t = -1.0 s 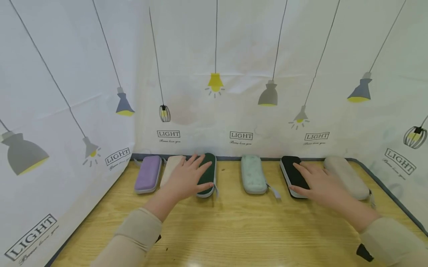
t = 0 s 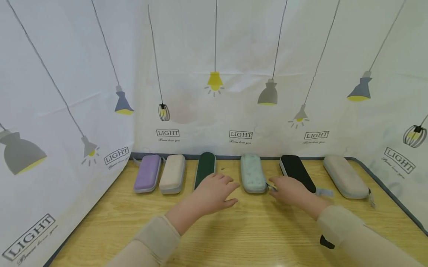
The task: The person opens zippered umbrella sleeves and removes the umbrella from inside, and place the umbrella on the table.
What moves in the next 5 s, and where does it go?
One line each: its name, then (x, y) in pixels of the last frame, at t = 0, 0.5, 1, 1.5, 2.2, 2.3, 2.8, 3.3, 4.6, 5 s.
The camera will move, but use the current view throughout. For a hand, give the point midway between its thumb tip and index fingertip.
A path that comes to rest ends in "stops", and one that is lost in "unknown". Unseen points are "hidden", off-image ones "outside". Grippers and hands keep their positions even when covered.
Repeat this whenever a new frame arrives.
mint patterned zippered umbrella case: (253, 174) (254, 174) (256, 179) (259, 189) (255, 203) (255, 205) (254, 206) (253, 208) (249, 219) (248, 222)
left hand: (237, 190) (239, 195) (238, 197) (240, 202) (249, 199) (251, 197) (257, 196) (251, 198) (245, 213) (235, 212)
right hand: (268, 185) (272, 189) (268, 195) (266, 207) (271, 222) (271, 223) (271, 224) (278, 218) (272, 216) (270, 213)

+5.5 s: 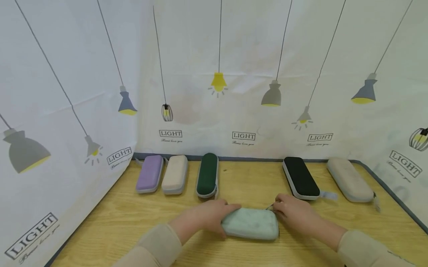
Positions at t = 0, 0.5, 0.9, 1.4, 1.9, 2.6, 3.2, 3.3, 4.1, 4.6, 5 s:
mint patterned zippered umbrella case: (250, 223) (252, 217) (252, 212) (254, 211) (256, 211) (259, 215) (262, 215) (262, 215) (267, 214) (272, 213) (276, 214)
left hand: (234, 216) (236, 215) (239, 213) (243, 212) (244, 212) (253, 204) (260, 202) (260, 202) (261, 199) (255, 195) (254, 199)
right hand: (273, 209) (279, 211) (279, 218) (266, 225) (261, 227) (277, 222) (279, 219) (280, 219) (290, 230) (297, 227) (302, 218)

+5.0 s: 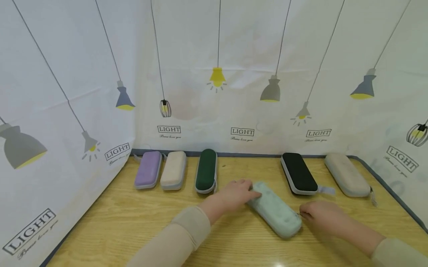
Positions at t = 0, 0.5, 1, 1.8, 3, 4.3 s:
mint patterned zippered umbrella case: (274, 209) (272, 211) (272, 212) (273, 213) (274, 213) (257, 204)
left hand: (252, 194) (246, 200) (250, 203) (257, 205) (257, 205) (242, 207)
right hand: (300, 213) (297, 210) (300, 213) (305, 226) (280, 232) (271, 214)

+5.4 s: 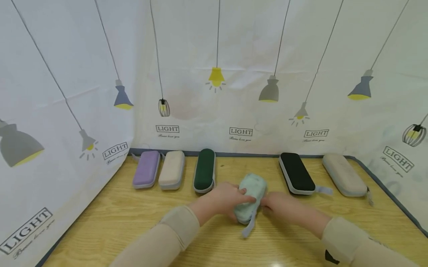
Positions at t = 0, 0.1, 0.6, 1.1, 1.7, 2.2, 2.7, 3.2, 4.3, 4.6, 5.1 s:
left hand: (246, 207) (247, 207) (253, 210) (235, 194) (233, 199) stops
right hand: (263, 207) (262, 207) (261, 202) (245, 196) (240, 199) (243, 193) (243, 197) (240, 195) (240, 190) (240, 189) (241, 186)

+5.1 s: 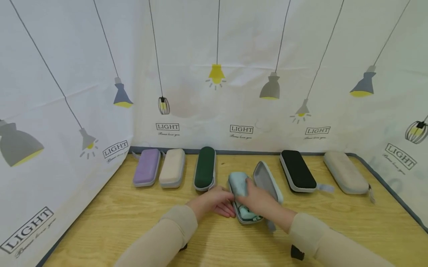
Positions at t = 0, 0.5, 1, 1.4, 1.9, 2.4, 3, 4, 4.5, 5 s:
mint patterned zippered umbrella case: (257, 194) (252, 197) (251, 195) (242, 186) (240, 183) (240, 181) (239, 169) (237, 166) stops
light blue folded umbrella: (243, 195) (252, 181) (277, 174) (278, 183) (273, 192) (273, 191) (266, 171) (263, 167) stops
black zippered umbrella case: (298, 171) (298, 171) (298, 171) (298, 171) (298, 171) (298, 171) (298, 171) (298, 170) (298, 173) (313, 189)
left hand: (234, 198) (232, 192) (233, 183) (230, 182) (229, 182) (229, 180) (228, 169) (234, 160) (252, 174) (260, 183)
right hand: (241, 184) (251, 170) (274, 163) (274, 174) (269, 187) (271, 197) (262, 176) (287, 157) (297, 178) (314, 188)

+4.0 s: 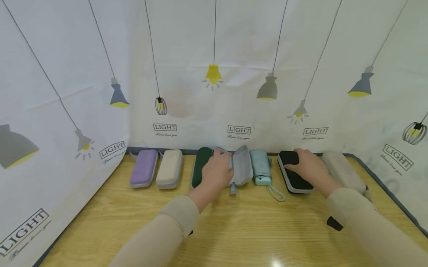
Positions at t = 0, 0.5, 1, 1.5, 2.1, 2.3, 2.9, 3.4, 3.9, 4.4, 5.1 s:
black zippered umbrella case: (296, 171) (296, 173) (310, 190) (318, 205) (294, 212) (278, 216) (238, 218) (238, 216) (238, 217) (237, 220) (237, 221)
left hand: (231, 161) (249, 175) (257, 184) (262, 193) (270, 207) (260, 212) (232, 212) (230, 212) stops
right hand: (284, 157) (294, 178) (311, 189) (319, 201) (294, 208) (279, 210) (242, 213) (253, 208) (262, 201) (261, 207) (261, 207)

